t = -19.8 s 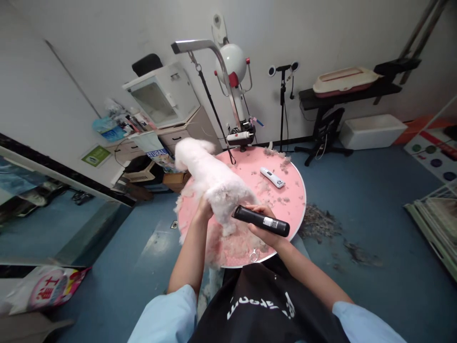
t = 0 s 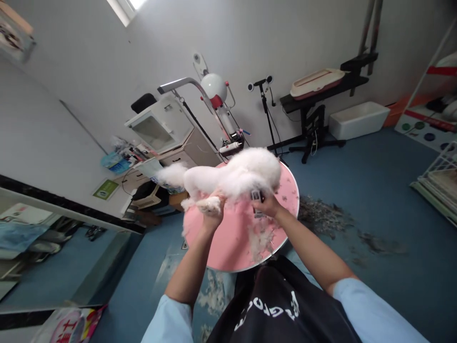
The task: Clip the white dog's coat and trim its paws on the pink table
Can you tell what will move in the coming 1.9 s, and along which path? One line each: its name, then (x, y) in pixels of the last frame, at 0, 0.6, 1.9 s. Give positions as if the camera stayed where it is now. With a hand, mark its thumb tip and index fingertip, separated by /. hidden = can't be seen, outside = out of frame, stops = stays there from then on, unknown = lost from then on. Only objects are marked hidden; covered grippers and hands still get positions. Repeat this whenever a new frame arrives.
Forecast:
black electric hair clipper: (257, 202) (258, 202) (232, 202)
fluffy white dog: (225, 179) (229, 167) (239, 161)
left hand: (223, 198)/(224, 200) (220, 185)/(223, 188) (217, 172)/(222, 178)
right hand: (251, 202)/(253, 199) (259, 201)/(257, 202) (229, 206)/(226, 200)

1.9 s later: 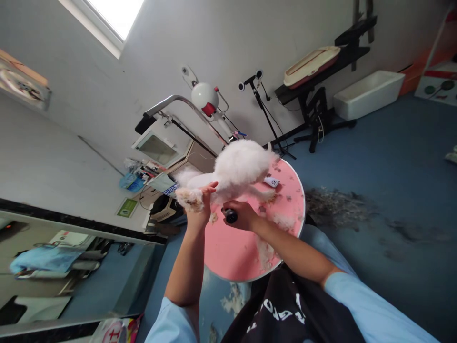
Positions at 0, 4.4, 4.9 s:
black electric hair clipper: (229, 214) (249, 246) (240, 251)
fluffy white dog: (227, 173) (216, 191) (214, 190)
left hand: (205, 190)/(214, 193) (186, 228)/(203, 215) unknown
right hand: (227, 220)/(223, 214) (231, 244)/(231, 234) (226, 247)/(226, 237)

